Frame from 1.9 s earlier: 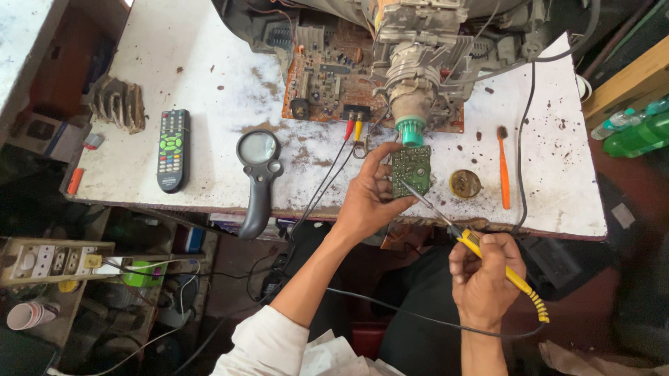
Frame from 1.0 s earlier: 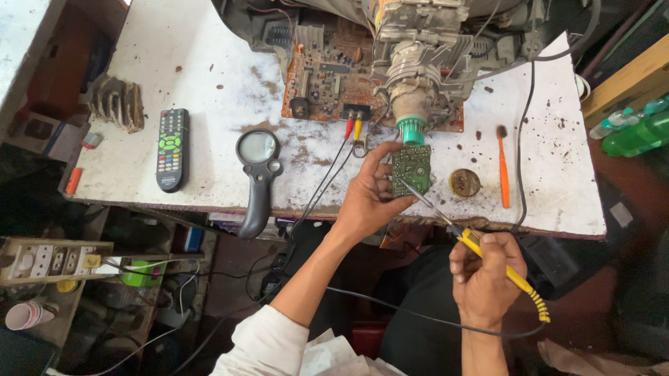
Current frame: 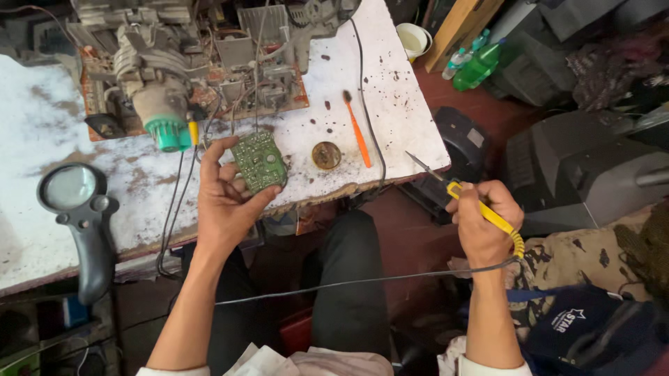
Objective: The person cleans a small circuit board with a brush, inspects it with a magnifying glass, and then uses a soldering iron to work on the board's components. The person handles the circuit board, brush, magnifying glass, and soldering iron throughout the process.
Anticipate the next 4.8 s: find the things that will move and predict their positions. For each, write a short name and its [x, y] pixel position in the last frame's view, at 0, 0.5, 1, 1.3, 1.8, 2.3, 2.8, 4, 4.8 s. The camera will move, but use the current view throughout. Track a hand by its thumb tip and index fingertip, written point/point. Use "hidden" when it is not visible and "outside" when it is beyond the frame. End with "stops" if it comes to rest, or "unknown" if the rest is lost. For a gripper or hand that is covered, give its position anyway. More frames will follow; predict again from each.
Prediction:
yellow soldering iron: [469, 198] [462, 195] [458, 193] [462, 202] [364, 214] [400, 205] [371, 218] [355, 212] [354, 213]
right hand: [466, 185]/[462, 196] [459, 180]/[456, 191] [457, 179]/[453, 191] [462, 184]/[460, 199] [369, 199]/[363, 207] [406, 192]/[402, 203] [376, 204]/[368, 211] [357, 197]/[351, 203] [356, 198]/[351, 205]

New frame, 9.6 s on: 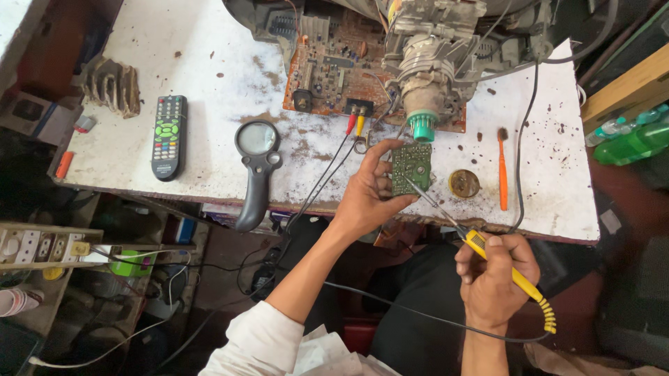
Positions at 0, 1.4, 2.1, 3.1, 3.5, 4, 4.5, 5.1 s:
yellow soldering iron: [485, 251] [484, 251] [482, 252] [485, 254] [483, 251] [482, 248] [496, 256] [523, 258]
right hand: [494, 238]/[485, 242] [494, 238]/[483, 244] [492, 238]/[481, 242] [495, 241]/[483, 247] [493, 240]/[482, 244] [491, 239]/[483, 242] [509, 245]/[500, 245] [533, 244]/[528, 254]

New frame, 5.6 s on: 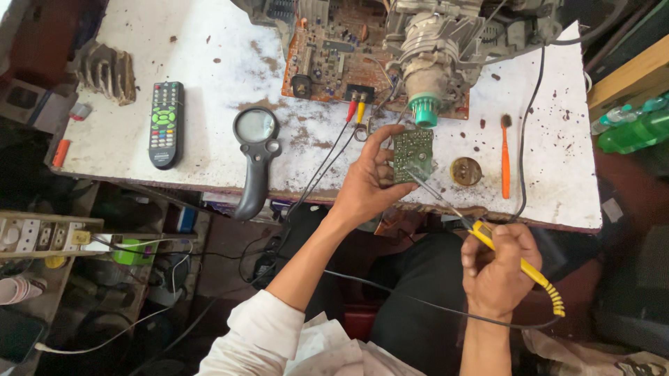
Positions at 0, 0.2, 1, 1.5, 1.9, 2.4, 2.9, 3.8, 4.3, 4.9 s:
yellow soldering iron: [491, 241] [486, 239] [486, 238] [487, 238] [487, 237] [484, 238] [481, 240] [475, 242] [470, 245] [470, 245]
right hand: [502, 229]/[491, 233] [495, 226]/[483, 230] [497, 225]/[485, 231] [497, 225]/[489, 230] [497, 226]/[489, 228] [494, 226]/[483, 230] [491, 226]/[480, 232] [487, 228]/[477, 235] [480, 232]/[470, 240] [480, 233]/[471, 241]

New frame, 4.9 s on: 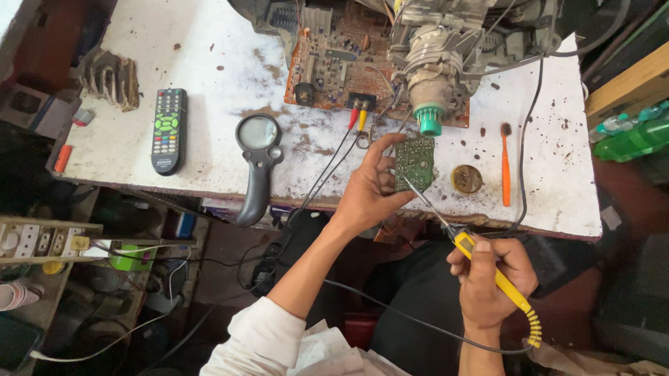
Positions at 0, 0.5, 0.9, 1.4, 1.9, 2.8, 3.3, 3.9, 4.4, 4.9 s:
yellow soldering iron: [475, 254] [478, 255] [478, 254] [477, 254] [479, 254] [480, 251] [483, 243] stops
right hand: [484, 242]/[475, 249] [488, 242]/[480, 249] [487, 242]/[477, 250] [487, 241]/[478, 249] [490, 241]/[479, 249] [491, 237]/[480, 247] [494, 229]/[484, 239] stops

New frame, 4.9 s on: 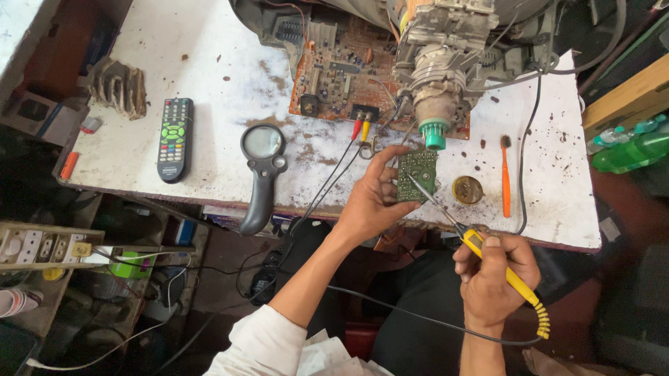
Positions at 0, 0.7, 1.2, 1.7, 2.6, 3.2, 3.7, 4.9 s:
yellow soldering iron: [483, 251] [471, 262] [467, 261] [467, 261] [471, 260] [528, 272] [522, 272] [489, 243]
right hand: [492, 237]/[482, 243] [464, 257]/[471, 246] [461, 254]/[466, 245] [461, 254]/[466, 245] [467, 253]/[472, 246] [537, 259]/[531, 269] [532, 259]/[526, 266] [499, 230]/[492, 232]

